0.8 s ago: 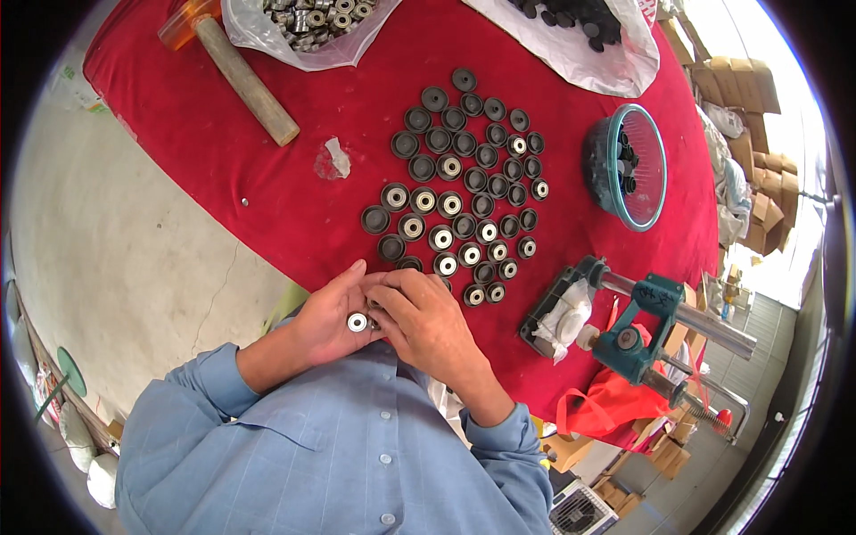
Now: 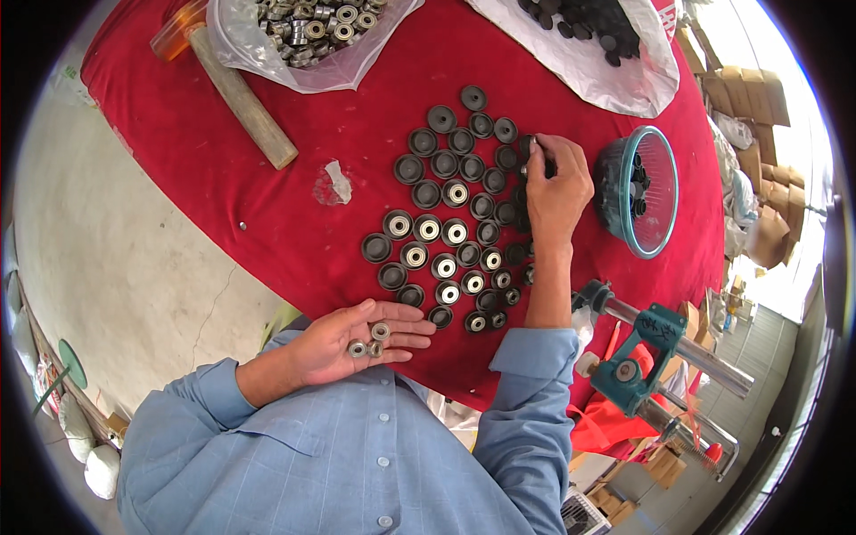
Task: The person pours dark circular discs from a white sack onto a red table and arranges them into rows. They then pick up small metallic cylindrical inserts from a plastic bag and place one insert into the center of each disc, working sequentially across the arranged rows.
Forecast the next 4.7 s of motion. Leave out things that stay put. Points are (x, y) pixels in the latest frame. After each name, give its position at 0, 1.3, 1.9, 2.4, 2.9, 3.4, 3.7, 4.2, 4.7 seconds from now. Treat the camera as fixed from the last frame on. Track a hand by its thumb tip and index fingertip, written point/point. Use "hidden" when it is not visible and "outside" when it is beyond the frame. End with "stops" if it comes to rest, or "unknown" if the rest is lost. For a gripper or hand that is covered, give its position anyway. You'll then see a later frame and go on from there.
small metal cylindrical insert: (380, 330) (382, 330) (524, 129) (509, 128) (510, 130) stops
small metal cylindrical insert: (374, 348) (376, 348) (376, 348) (376, 345) (375, 346) (374, 347) (374, 344) (368, 347) (510, 127)
left hand: (376, 297)/(422, 313) (354, 277)/(414, 304) (365, 283)/(424, 311) (349, 267)/(425, 306) unknown
right hand: (535, 147)/(539, 140) (391, 340)/(379, 317) (529, 136)/(530, 125) (518, 147)/(514, 127) (518, 166)/(510, 134) (520, 165)/(511, 133) (435, 276)/(432, 245) (380, 357)/(373, 336) (512, 140)/(515, 130)

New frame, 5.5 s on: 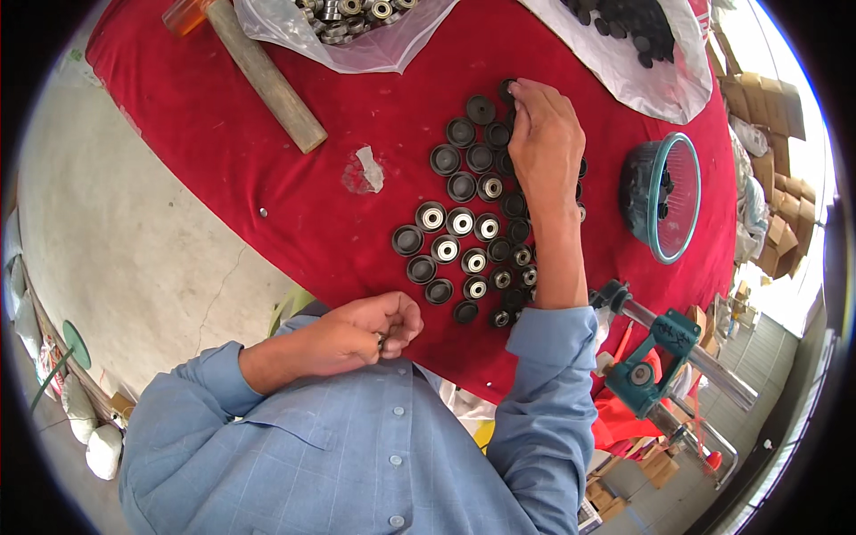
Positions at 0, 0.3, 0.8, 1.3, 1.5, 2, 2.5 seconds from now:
small metal cylindrical insert: (380, 341) (358, 308) (484, 69) (468, 102) stops
left hand: (380, 356)/(413, 328) (352, 322)/(386, 282) (480, 78)/(505, 45) (456, 105)/(472, 95) (447, 112)/(466, 98) (440, 127)/(463, 104) (406, 92)/(399, 71)
right hand: (523, 107)/(514, 86) (523, 119)/(512, 88) (558, 245)/(565, 225) (518, 331)/(524, 321) (511, 328)/(516, 319) stops

